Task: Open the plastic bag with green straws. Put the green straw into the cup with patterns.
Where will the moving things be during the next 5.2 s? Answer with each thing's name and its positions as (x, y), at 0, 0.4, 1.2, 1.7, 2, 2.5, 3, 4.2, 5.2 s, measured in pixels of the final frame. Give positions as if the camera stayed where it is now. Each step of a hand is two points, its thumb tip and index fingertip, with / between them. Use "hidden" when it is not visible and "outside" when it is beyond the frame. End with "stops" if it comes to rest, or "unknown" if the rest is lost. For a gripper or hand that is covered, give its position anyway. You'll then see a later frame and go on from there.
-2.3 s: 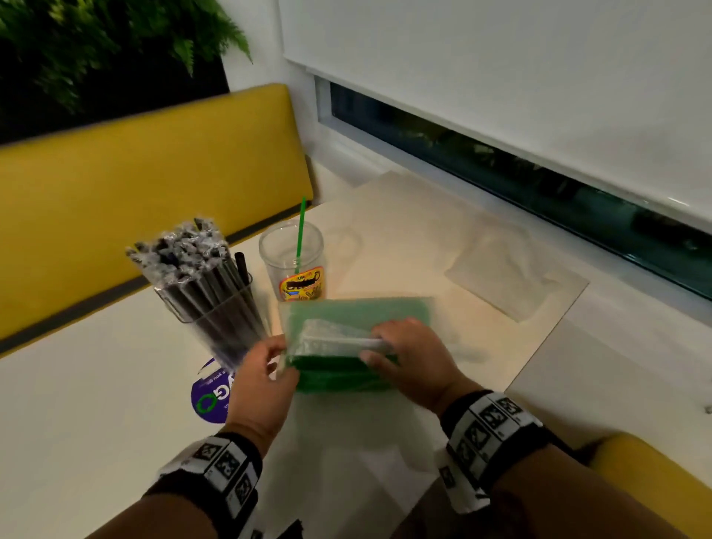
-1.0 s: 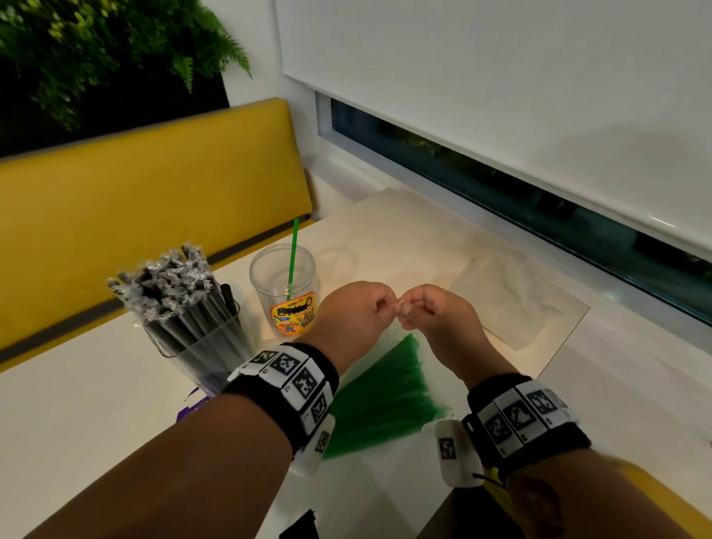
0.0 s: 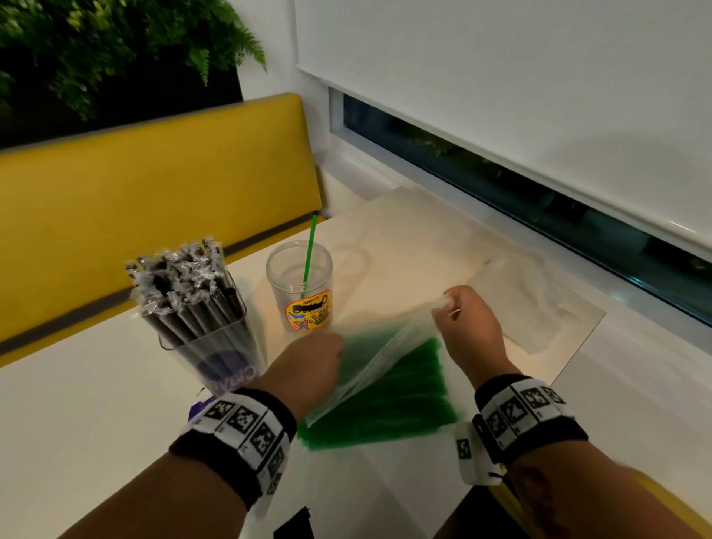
clear plastic bag: (380, 378) (366, 365) (365, 375) (369, 409) (376, 411) (370, 414) (364, 406) (374, 393) (365, 381)
bunch of green straws: hidden hidden hidden hidden hidden hidden hidden (345, 374) (380, 139)
left hand: (329, 354)/(335, 363) (367, 386)/(353, 384) (331, 324)/(324, 339) (365, 365)/(336, 324) (340, 368)/(346, 361) (332, 367)/(327, 344) (322, 409)/(314, 328) (341, 378)/(343, 321) (314, 378)/(307, 340)
right hand: (443, 307)/(443, 300) (369, 382)/(373, 369) (362, 408)/(379, 399) (375, 326)/(372, 327) (378, 333)/(371, 328) (373, 382)/(366, 325) (380, 345)/(364, 311) (350, 381)/(354, 378) (345, 134)/(365, 117)

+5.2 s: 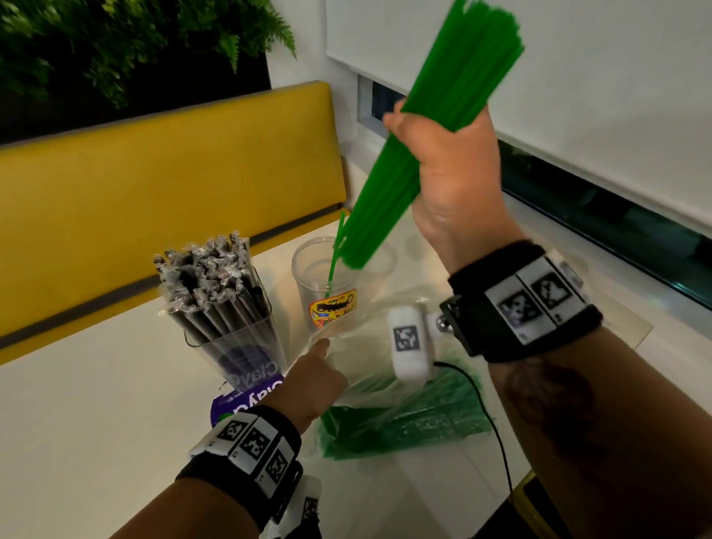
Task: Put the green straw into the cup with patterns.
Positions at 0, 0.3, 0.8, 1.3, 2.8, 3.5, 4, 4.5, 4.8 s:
clear plastic bag: (389, 387) (380, 392) (377, 383) (387, 396) (393, 395) (397, 377) stops
bunch of green straws: (428, 133) (345, 192) (335, 267) (335, 267) (335, 267) (335, 267) (314, 256) hidden hidden
bunch of green straws: hidden hidden hidden hidden (384, 329) (418, 162) (342, 177) (335, 257) hidden
left hand: (336, 380)/(330, 340) (336, 377)/(333, 340) (340, 367)/(336, 333) (344, 362)/(349, 335) (333, 375)/(342, 356) (371, 293)/(283, 260) (365, 274)/(307, 245) (361, 276)/(299, 254) (356, 343)/(334, 342)
right hand: (386, 127)/(408, 108) (323, 179)/(340, 162) (304, 257)/(337, 209) (374, 356)/(374, 361) (385, 351)/(382, 336) (394, 142)/(408, 124) (324, 153)/(332, 140) (333, 270)/(354, 233) (408, 323)/(400, 332)

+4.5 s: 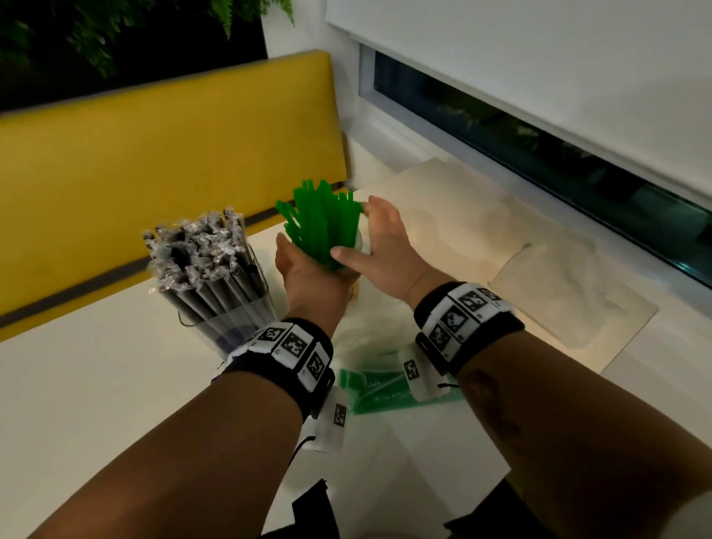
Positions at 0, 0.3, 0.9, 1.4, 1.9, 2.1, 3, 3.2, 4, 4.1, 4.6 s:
clear plastic bag: (384, 353) (401, 358) (409, 369) (408, 358) (411, 365) (414, 363) (394, 360) (399, 349) stops
bunch of green straws: hidden hidden (382, 376) (396, 367) (382, 366) (386, 362) (390, 286) (444, 227) (355, 166) (352, 192) (329, 239)
left hand: (361, 255)/(296, 232) (355, 324)/(333, 323) (347, 357)/(354, 345) (352, 358)/(334, 319) (347, 351)/(353, 349) (349, 333)/(348, 337) (351, 350)/(325, 331) (356, 345)/(338, 331) (358, 258)/(292, 226) (365, 255)/(295, 226) (360, 255)/(291, 230)
right hand: (332, 248)/(354, 210) (409, 304)/(401, 313) (385, 392)/(380, 359) (369, 383)/(374, 349) (366, 381)/(376, 357) (374, 381)/(375, 353) (366, 303)/(367, 284) (421, 183)/(426, 182) (332, 119)/(342, 113) (327, 165)/(336, 153) (306, 197)/(301, 167)

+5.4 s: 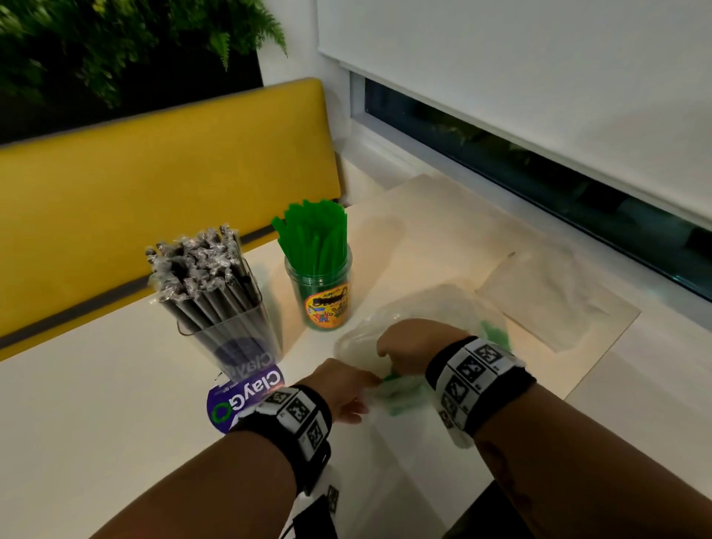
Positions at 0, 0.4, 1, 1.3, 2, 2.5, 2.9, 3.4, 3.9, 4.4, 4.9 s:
clear plastic bag: (417, 339) (404, 347) (404, 356) (401, 360) (395, 328) (400, 331) (404, 337) (400, 343) (388, 347) (398, 370) (398, 370)
bunch of green straws: (414, 380) (389, 358) (381, 344) (375, 341) (370, 365) (380, 319) (379, 307) (363, 344) (386, 292) (451, 130) (334, 157)
left hand: (377, 381)/(363, 381) (348, 366)/(360, 342) (348, 342)/(356, 342) (362, 322)/(380, 329) (347, 327)/(365, 328) (357, 330)/(367, 324) (371, 312)/(387, 319) (367, 340)/(383, 345) (357, 321)/(367, 342) (367, 307)/(282, 280) (356, 259)/(286, 229)
right hand: (398, 357)/(395, 353) (407, 385)/(399, 353) (369, 371)/(372, 345) (366, 375)/(365, 343) (361, 362)/(347, 343) (375, 335)/(372, 327) (362, 334)/(367, 308) (359, 358)/(352, 335) (360, 312)/(363, 299) (426, 100)/(438, 94) (304, 127)/(320, 123)

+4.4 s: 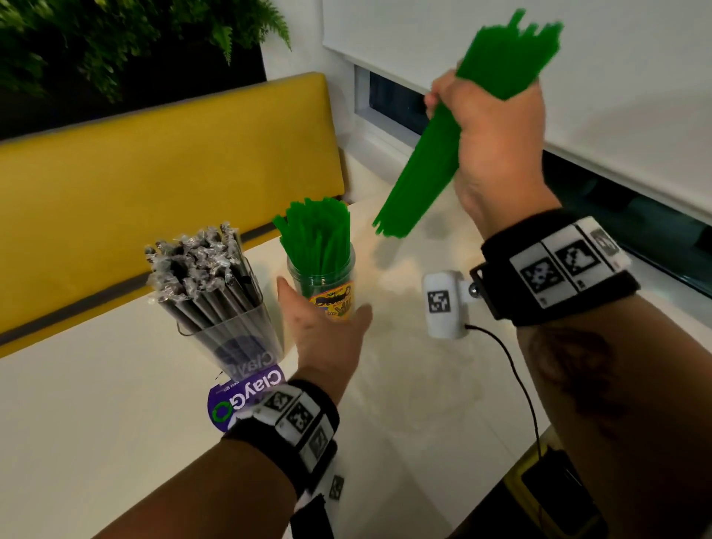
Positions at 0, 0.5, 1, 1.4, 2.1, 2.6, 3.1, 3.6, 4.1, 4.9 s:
bunch of green straws: (458, 128) (338, 155) (369, 164) (361, 162) (376, 165) (359, 174) (336, 171) (326, 175) stops
clear cup with colorful patterned label: (325, 286) (335, 290) (337, 290) (338, 290) (339, 291) (340, 287) stops
left hand: (369, 308)/(283, 279) (359, 259)/(288, 227) (353, 259)/(293, 229) (358, 259)/(297, 224) (360, 262)/(298, 224) (335, 243)/(271, 205) (356, 176)/(324, 168) (340, 192)/(293, 139) (346, 180)/(309, 151) (359, 182)/(298, 142)
right hand: (433, 95)/(446, 89) (307, 123)/(323, 120) (348, 141)/(358, 137) (330, 149)/(334, 150) (334, 195)/(344, 188) (321, 197)/(341, 180) (324, 200)/(315, 193) (349, 228)/(325, 215) (346, 243)/(339, 241) (301, 151)/(298, 164)

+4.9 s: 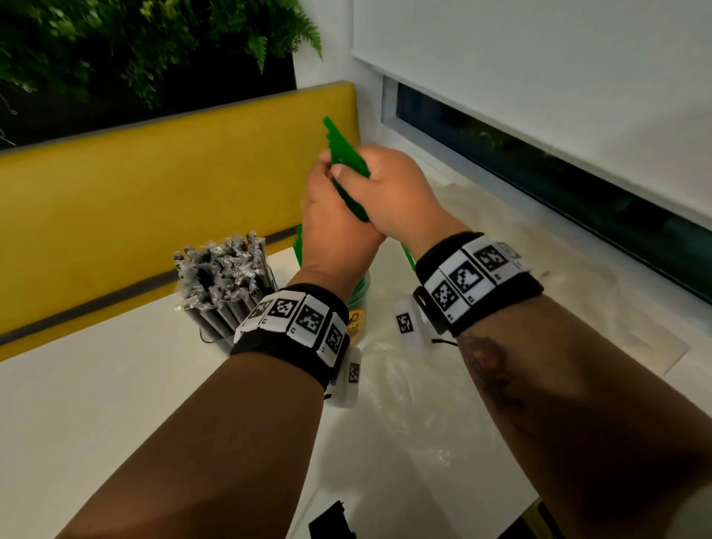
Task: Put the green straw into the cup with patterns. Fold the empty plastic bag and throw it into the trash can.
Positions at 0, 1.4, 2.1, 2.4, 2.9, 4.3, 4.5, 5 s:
clear plastic bag: (428, 402) (428, 402) (428, 402) (428, 402) (428, 402) (428, 402) (451, 380) (514, 396)
bunch of green straws: (352, 189) (443, 157) (434, 172) (452, 193) (426, 183) hidden hidden hidden
clear cup with colorful patterned label: (355, 304) (360, 308) (364, 302) (370, 297) (374, 294) stops
left hand: (388, 198)/(328, 155) (384, 281)/(294, 238) (364, 278)/(330, 244) (365, 283)/(336, 247) (380, 299)/(335, 265) (407, 345)/(409, 394) (477, 388)/(473, 382) (405, 395)/(424, 377)
right hand: (332, 165)/(328, 178) (428, 108)/(405, 136) (434, 123)/(422, 137) (461, 147)/(452, 154) (408, 160)/(404, 171) (525, 295)/(518, 278) (453, 369)/(455, 337) (560, 352)/(562, 366)

